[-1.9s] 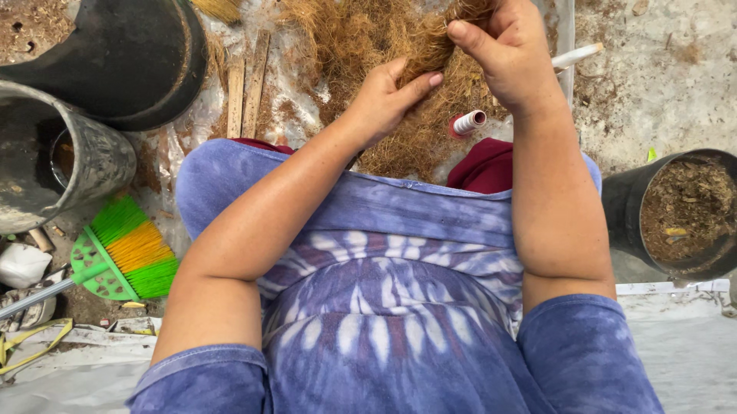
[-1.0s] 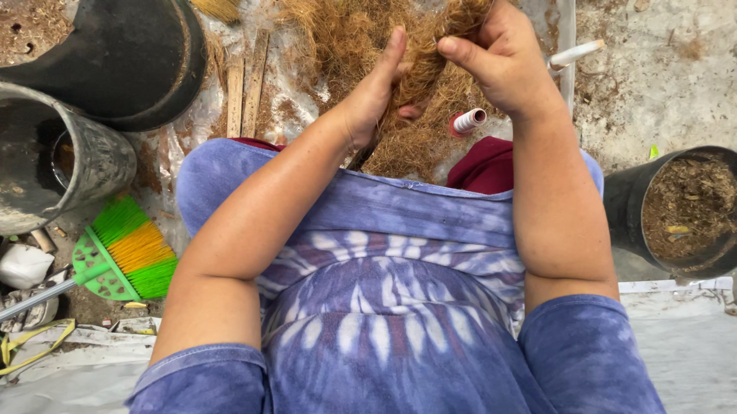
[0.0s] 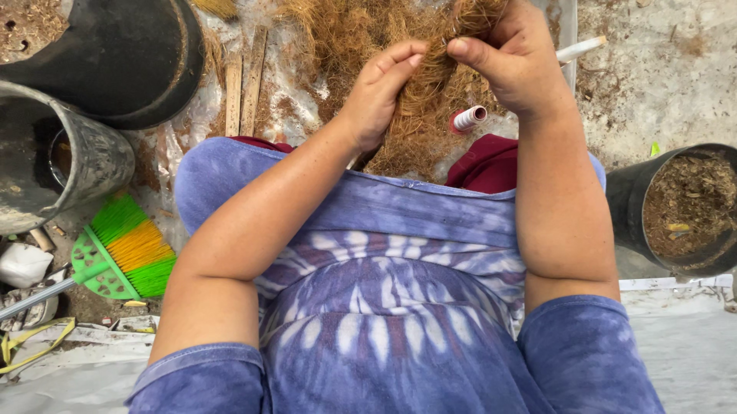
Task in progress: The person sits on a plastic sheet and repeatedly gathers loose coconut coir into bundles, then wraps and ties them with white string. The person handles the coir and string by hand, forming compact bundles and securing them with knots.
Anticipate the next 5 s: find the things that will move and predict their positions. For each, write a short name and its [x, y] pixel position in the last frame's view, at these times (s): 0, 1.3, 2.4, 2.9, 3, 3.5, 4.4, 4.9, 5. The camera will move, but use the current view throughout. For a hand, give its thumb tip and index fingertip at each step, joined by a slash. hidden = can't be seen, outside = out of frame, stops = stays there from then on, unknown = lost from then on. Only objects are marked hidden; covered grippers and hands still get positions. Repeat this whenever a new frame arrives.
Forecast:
coconut coir bundle: [444, 51] [467, 54] [475, 37] [474, 39] [463, 40] [453, 39] [448, 45] [446, 37] [448, 35]
white string: [446, 44] [465, 59] [549, 1] [539, 2] [526, 6] [511, 10] [506, 8] [451, 38] [454, 41]
left hand: [415, 56]/[432, 47] [436, 90]/[456, 103] [447, 90]/[425, 74] [447, 86]/[424, 75] [438, 74]/[418, 47] [465, 99]/[431, 5] [447, 90]/[442, 76] [434, 63]/[439, 89] [432, 67]/[443, 85]
right hand: [455, 51]/outside [474, 79]/[443, 37] [507, 9]/[508, 12] [500, 14]/[499, 7] [484, 20]/[485, 4] [467, 17]/outside [462, 26]/[464, 22] [461, 47]/[466, 15] [461, 60]/[470, 13]

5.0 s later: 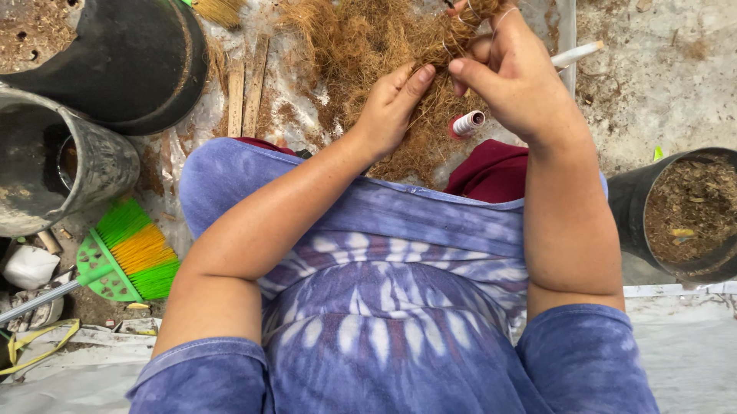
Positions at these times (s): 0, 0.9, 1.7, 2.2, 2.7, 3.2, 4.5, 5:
coconut coir bundle: [440, 41] [432, 36] [458, 70] [437, 52] [441, 56] [450, 53] [451, 64] [453, 55]
white string: [446, 47] [448, 33] [450, 77] [454, 32] hidden hidden [473, 42] [484, 20]
left hand: [425, 73]/[437, 91] [422, 53]/[433, 68] [420, 76]/[472, 120] [452, 116]/[411, 27] [437, 88]/[446, 65] [430, 104]/[443, 52] [416, 76]/[447, 101] [415, 58]/[431, 63]
right hand: [453, 66]/[461, 19] [463, 48]/[488, 17] [454, 97]/[447, 83] [450, 42]/[459, 28] [455, 33]/[461, 29] [469, 22]/[470, 20] [486, 56]/[469, 34] [488, 32]/[489, 13]

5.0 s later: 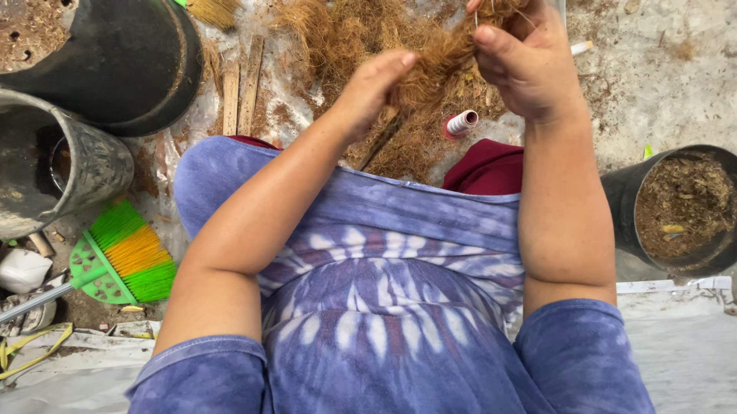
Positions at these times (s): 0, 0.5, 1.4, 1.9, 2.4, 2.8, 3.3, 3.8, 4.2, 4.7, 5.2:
coconut coir bundle: [447, 55] [441, 42] [452, 32] [445, 46] [448, 43] [444, 43] [436, 46] [436, 54] [445, 62] [425, 42] [430, 51]
white string: [477, 20] hidden hidden hidden hidden hidden hidden [443, 34] [446, 56] [486, 13] [423, 55]
left hand: [409, 58]/[425, 63] [455, 129]/[473, 107] [424, 117]/[420, 107] [399, 55]/[390, 40] [409, 85]/[423, 33] [427, 85]/[425, 62] [415, 62]/[426, 34] [440, 80]/[443, 51] [443, 97]/[452, 75] [442, 92]/[423, 50] [416, 82]/[414, 89]
right hand: [481, 31]/[481, 13] [461, 29]/[469, 19] [477, 8]/outside [476, 24]/[483, 25] [480, 15]/[489, 7] [467, 23]/[473, 13] [445, 41]/[450, 23] [448, 43]/[447, 27] [458, 63]/[446, 43] [434, 67]/[451, 8] [433, 77]/[410, 32]

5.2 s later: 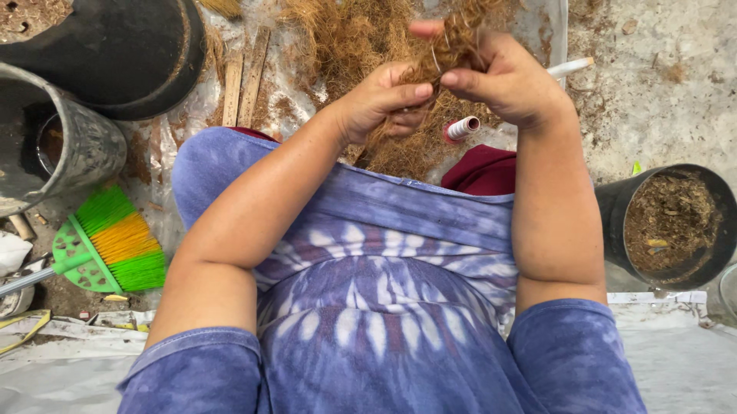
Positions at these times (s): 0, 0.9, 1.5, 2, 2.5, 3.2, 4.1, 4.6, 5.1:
coconut coir bundle: [442, 58] [435, 50] [428, 48] [434, 55] [438, 80] [444, 58] [440, 47] [445, 56] [446, 62]
white string: [436, 61] [499, 15] [432, 37] [432, 44] hidden hidden [501, 20] hidden hidden
left hand: [426, 86]/[423, 93] [406, 71]/[429, 45] [426, 77]/[419, 59] [407, 47]/[425, 78] [409, 67]/[446, 108] [438, 87]/[440, 63] [415, 51]/[429, 72] [425, 94]/[441, 58] [412, 104]/[445, 68]
right hand: [445, 82]/[424, 37] [445, 46]/[451, 15] [432, 44]/[443, 23] [449, 73]/[439, 17] [435, 98]/[432, 84] [456, 43]/[469, 27] [427, 97]/[479, 61] [448, 74]/[487, 57] [443, 78]/[485, 45]

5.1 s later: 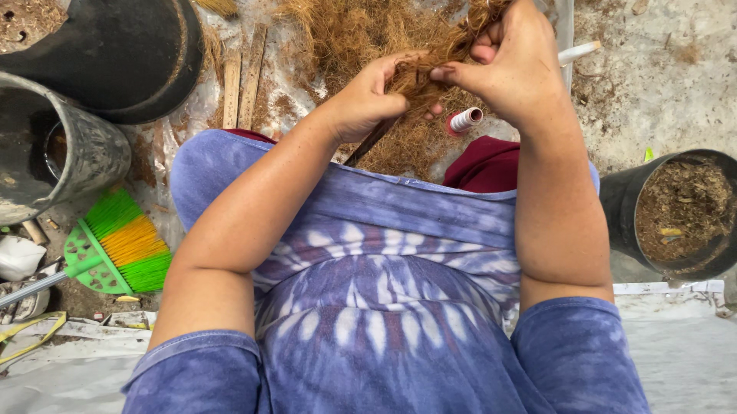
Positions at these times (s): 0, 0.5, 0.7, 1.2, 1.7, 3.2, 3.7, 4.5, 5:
coconut coir bundle: [444, 55] [442, 54] [442, 51] [443, 44] [443, 42] [437, 38] [432, 33] [420, 27] [426, 67]
white string: hidden hidden hidden hidden hidden [507, 7] [516, 13] [437, 18] [434, 53]
left hand: [411, 100]/[444, 62] [425, 93]/[436, 51] [416, 101]/[430, 54] [419, 67]/[430, 41] [418, 69]/[428, 47] [423, 68]/[421, 42] [414, 65]/[413, 39] [422, 50]/[434, 37] [416, 64]/[431, 105]
right hand: [442, 72]/[484, 36] [443, 72]/[471, 42] [434, 81]/[474, 31] [435, 68]/[480, 43] [432, 62]/[460, 23] [449, 50]/[475, 24] [462, 42]/outside [447, 38]/[453, 42] [442, 63]/[430, 51]

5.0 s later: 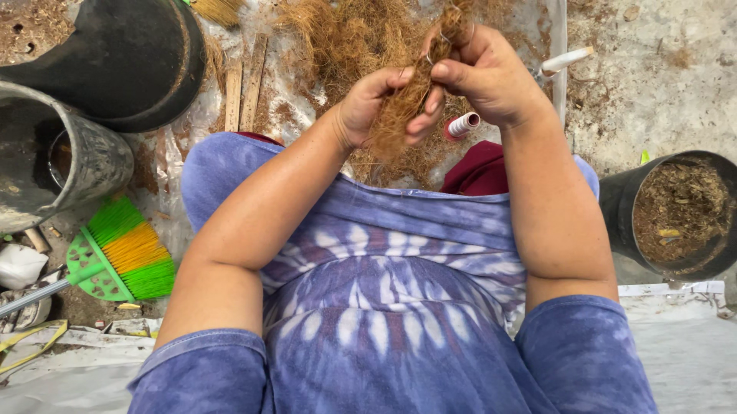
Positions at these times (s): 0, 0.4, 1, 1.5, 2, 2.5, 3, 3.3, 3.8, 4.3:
coconut coir bundle: [421, 74] [434, 60] [430, 49] [412, 40] [435, 69] [432, 61] [430, 53] [428, 56] [411, 46] [446, 76]
white string: [430, 60] [439, 49] [435, 67] [425, 30] [427, 76] [491, 26] [497, 22] [495, 22] [443, 28] [438, 85]
left hand: [411, 71]/[427, 110] [417, 56]/[435, 63] [417, 62]/[447, 51] [422, 55]/[427, 37] [417, 83]/[431, 119] [434, 131]/[429, 37] [409, 54]/[427, 47] [403, 47]/[424, 52] [387, 43]/[408, 44] [411, 85]/[418, 124]
right hand: [437, 70]/[425, 58] [450, 61]/[443, 30] [434, 46]/[439, 7] [441, 52]/[454, 47] [432, 89]/[422, 71] [437, 52]/[444, 19] [443, 40]/[449, 9] [442, 46]/[445, 21] [451, 59]/[460, 35] [430, 110]/[421, 93]

